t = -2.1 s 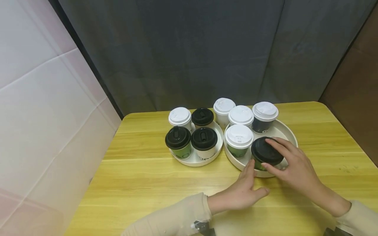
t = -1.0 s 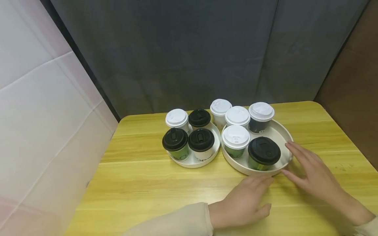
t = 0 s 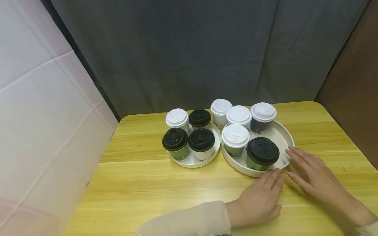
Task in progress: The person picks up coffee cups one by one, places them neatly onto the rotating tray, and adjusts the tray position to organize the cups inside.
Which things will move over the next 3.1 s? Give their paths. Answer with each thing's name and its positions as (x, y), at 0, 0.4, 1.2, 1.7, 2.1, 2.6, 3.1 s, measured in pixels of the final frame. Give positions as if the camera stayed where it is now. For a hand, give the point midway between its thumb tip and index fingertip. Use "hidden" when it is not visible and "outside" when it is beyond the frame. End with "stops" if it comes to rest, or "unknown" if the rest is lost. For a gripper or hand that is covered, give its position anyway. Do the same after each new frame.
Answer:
green cup with black lid: (262, 154) (256, 153) (243, 147) (239, 144) stops
left hand: (272, 189) (265, 189) (245, 185) (236, 180) (232, 178) (231, 177) (220, 139)
right hand: (278, 162) (274, 167) (267, 174) (263, 176) (262, 176) (255, 158) (228, 114)

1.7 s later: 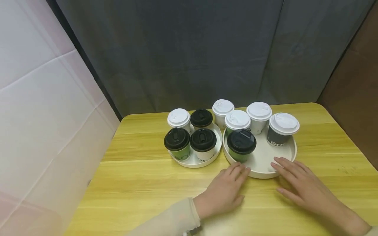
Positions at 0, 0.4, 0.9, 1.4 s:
left hand: (238, 181) (234, 178) (233, 177) (222, 140)
right hand: (264, 177) (263, 177) (257, 159) (231, 115)

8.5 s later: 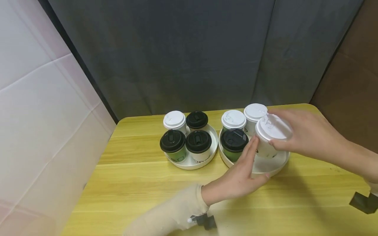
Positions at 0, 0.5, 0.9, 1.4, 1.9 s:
white cup with white lid: (272, 135) (271, 147) (268, 151) (265, 153) (264, 154)
left hand: (253, 153) (255, 162) (253, 166) (251, 168) (251, 169)
right hand: (260, 127) (259, 138) (257, 143) (254, 146) (254, 147)

